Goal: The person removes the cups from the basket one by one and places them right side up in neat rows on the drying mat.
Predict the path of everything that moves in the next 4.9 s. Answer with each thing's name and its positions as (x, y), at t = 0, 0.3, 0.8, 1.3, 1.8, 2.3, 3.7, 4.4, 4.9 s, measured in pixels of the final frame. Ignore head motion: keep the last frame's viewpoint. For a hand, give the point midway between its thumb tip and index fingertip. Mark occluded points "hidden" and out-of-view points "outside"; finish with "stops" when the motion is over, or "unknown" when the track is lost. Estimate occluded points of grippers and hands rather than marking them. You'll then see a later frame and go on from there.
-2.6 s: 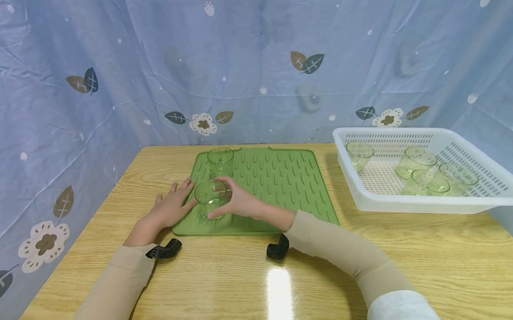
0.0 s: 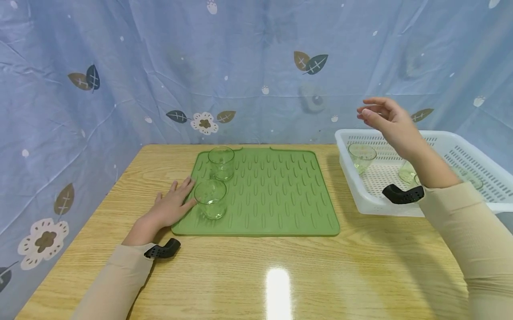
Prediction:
clear green glass cup: (361, 158) (361, 158) (361, 158) (361, 158) (361, 159) (361, 159) (382, 141) (395, 129) (394, 128)
right hand: (365, 108) (368, 110) (370, 130) (364, 144) (364, 156) (364, 156) (382, 133) (392, 121) (389, 117)

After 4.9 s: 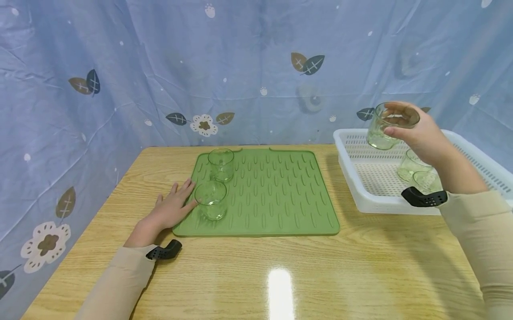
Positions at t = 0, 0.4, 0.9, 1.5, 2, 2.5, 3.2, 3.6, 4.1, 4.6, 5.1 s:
clear green glass cup: (390, 126) (372, 129) (347, 137) (321, 146) (299, 149) (280, 154) (265, 159) (260, 160) (258, 161) (261, 164) (262, 165)
right hand: (385, 116) (369, 119) (342, 127) (317, 136) (295, 142) (275, 147) (260, 152) (257, 153) (254, 154) (258, 156) (259, 159)

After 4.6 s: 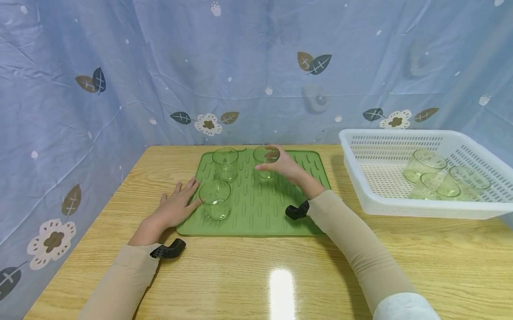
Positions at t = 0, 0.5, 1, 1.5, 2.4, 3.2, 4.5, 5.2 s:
right hand: (262, 156) (263, 158) (263, 157) (266, 157) (282, 146) (306, 152) (391, 158) (420, 173)

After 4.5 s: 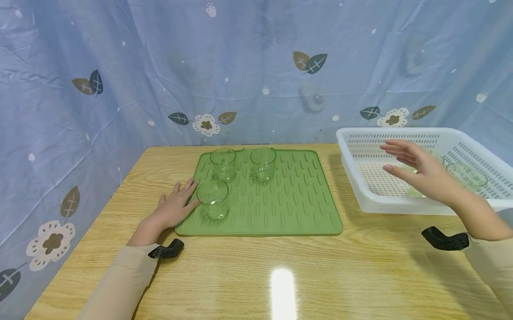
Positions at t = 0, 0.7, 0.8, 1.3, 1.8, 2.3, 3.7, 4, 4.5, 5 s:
clear green glass cup: (423, 186) (423, 186) (423, 186) (423, 186) (423, 186) (428, 186) (423, 182) (421, 179) (425, 172) (423, 165)
right hand: (387, 156) (417, 171) (419, 172) (424, 179) (425, 181) (431, 181) (427, 178) (424, 174) (423, 164) (424, 158)

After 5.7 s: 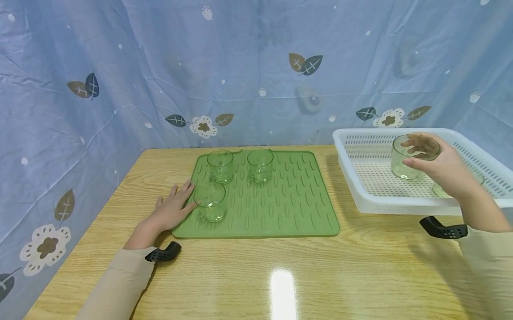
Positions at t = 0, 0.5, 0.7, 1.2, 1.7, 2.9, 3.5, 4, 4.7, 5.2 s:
clear green glass cup: (411, 157) (401, 154) (398, 153) (385, 150) (365, 152) (302, 177) (278, 182) (264, 193) (258, 200) (257, 203)
right hand: (408, 148) (396, 145) (393, 144) (381, 141) (361, 142) (294, 169) (270, 176) (258, 188) (252, 196) (251, 199)

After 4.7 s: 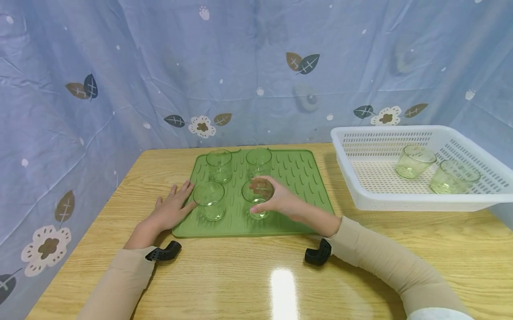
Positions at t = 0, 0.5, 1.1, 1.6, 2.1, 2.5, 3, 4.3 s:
right hand: (251, 195) (250, 198) (250, 197) (251, 197) (253, 194) (259, 190) (275, 184) (370, 159)

